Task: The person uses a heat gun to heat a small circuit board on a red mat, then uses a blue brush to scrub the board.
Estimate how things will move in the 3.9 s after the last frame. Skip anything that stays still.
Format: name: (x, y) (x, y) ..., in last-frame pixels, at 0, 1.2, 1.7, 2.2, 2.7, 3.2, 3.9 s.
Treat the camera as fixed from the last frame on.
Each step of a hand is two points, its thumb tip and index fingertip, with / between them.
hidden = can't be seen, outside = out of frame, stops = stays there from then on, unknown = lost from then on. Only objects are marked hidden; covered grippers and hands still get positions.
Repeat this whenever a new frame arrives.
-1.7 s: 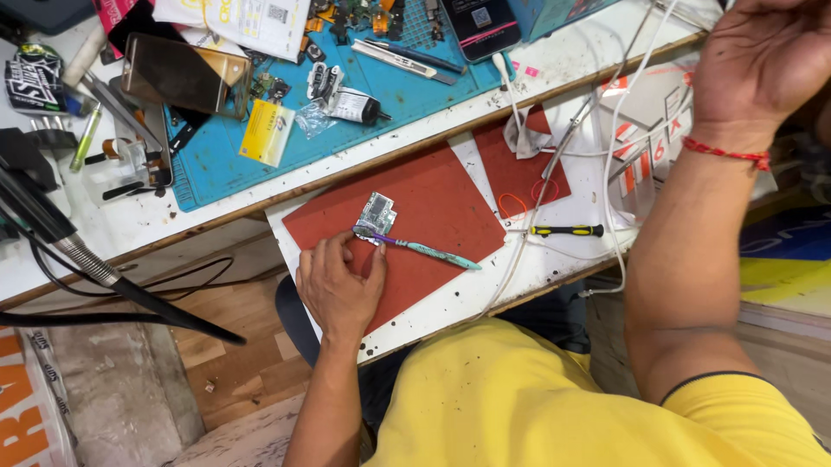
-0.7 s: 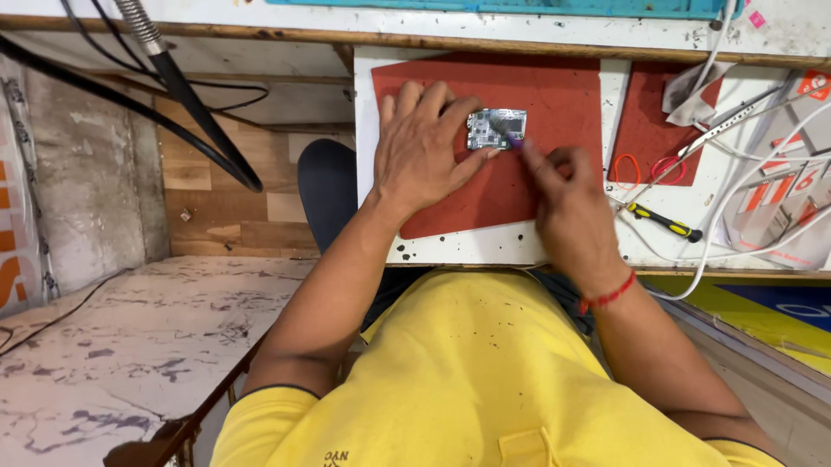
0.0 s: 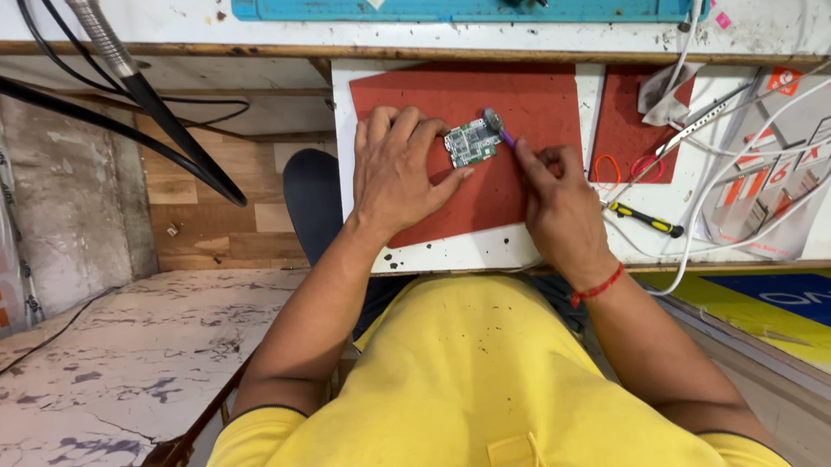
purple and teal toothbrush: (510, 141) (498, 153) (505, 153) (503, 141) (477, 171) (482, 175) (484, 174)
right hand: (534, 196)/(510, 154) (533, 189)/(506, 145) (529, 198)/(508, 155) (531, 201)/(505, 155) (530, 206)/(493, 164) (530, 206)/(498, 164) (532, 209)/(504, 167)

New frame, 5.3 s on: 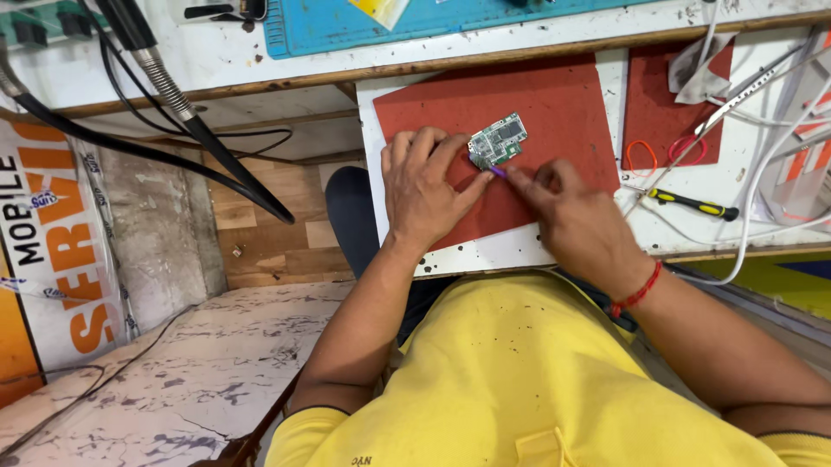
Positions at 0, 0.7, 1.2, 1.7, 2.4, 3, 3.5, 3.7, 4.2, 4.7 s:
small green circuit board: (497, 140) (499, 140) (497, 141) (494, 145) (497, 146) (490, 149) stops
purple and teal toothbrush: (500, 173) (504, 172) (502, 174) (497, 174) (498, 175) (515, 142) (511, 143) (517, 135) (512, 144) (512, 159)

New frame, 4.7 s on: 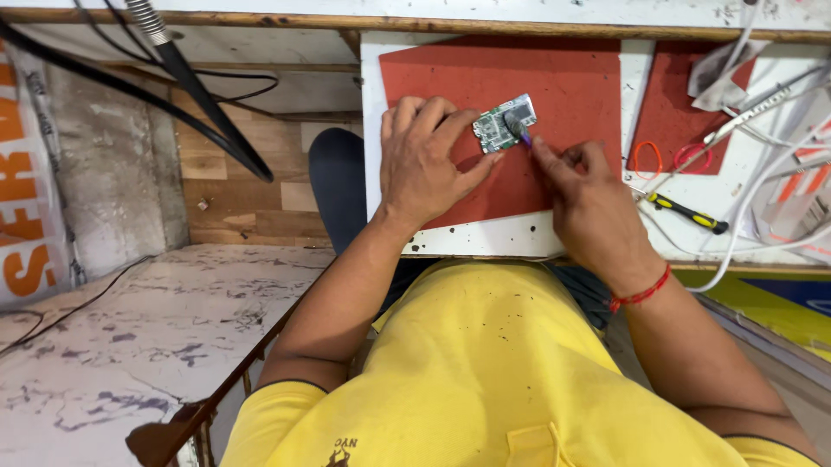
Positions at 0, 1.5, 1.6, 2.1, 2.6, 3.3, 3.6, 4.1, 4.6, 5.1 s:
small green circuit board: (504, 123) (504, 125) (500, 129) (517, 107) (518, 129) (514, 119) (515, 122) (494, 119) (486, 127) (488, 129)
purple and teal toothbrush: (527, 139) (505, 155) (538, 119) (516, 153) (537, 150) (523, 145) (516, 142) (497, 128) (507, 120) (528, 109)
left hand: (498, 158)/(474, 117) (493, 161)/(473, 117) (493, 162)/(469, 122) (504, 195)/(497, 145) (513, 162)/(496, 105) (503, 149)/(483, 100) (499, 151)/(494, 92) (485, 146)/(474, 92) (482, 155)/(469, 96) (483, 154)/(473, 105)
right hand: (560, 180)/(536, 137) (557, 184)/(519, 146) (561, 170)/(534, 128) (550, 191)/(523, 151) (568, 199)/(541, 154) (552, 175)/(532, 139) (546, 173)/(526, 136) (516, 157)/(503, 134) (521, 157)/(510, 131) (538, 145)/(531, 119)

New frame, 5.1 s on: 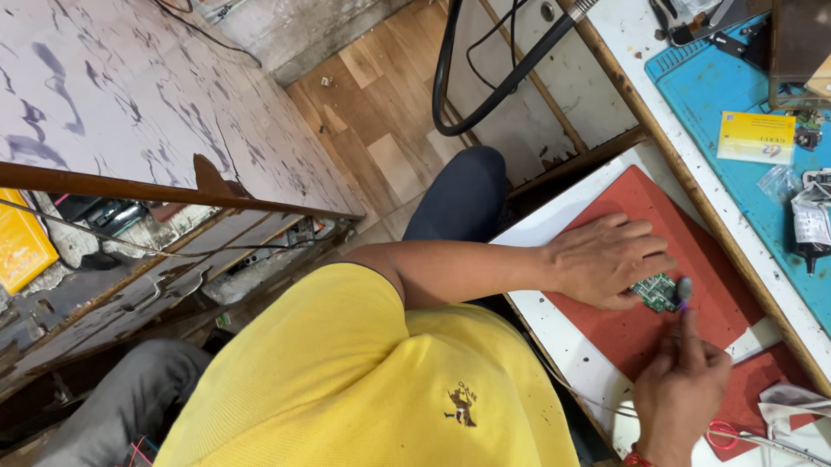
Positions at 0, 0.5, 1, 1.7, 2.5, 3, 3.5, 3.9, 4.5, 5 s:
small green circuit board: (656, 291) (652, 291) (666, 289) (671, 288) (675, 294) (678, 293) (677, 295) (679, 293) (674, 289) (670, 288)
purple and teal toothbrush: (683, 306) (673, 308) (681, 305) (674, 311) (649, 307) (642, 300) (655, 303) (662, 317) (646, 293) (646, 299)
left hand: (630, 300)/(665, 269) (630, 303)/(667, 266) (639, 299)/(676, 268) stops
right hand: (664, 332)/(676, 313) (655, 334)/(668, 308) (653, 356)/(670, 311) (646, 361)/(666, 313) (659, 360)/(673, 313) (648, 353)/(657, 309) (654, 352)/(668, 307) (657, 364)/(671, 319) (654, 347)/(666, 297) (649, 349)/(664, 305)

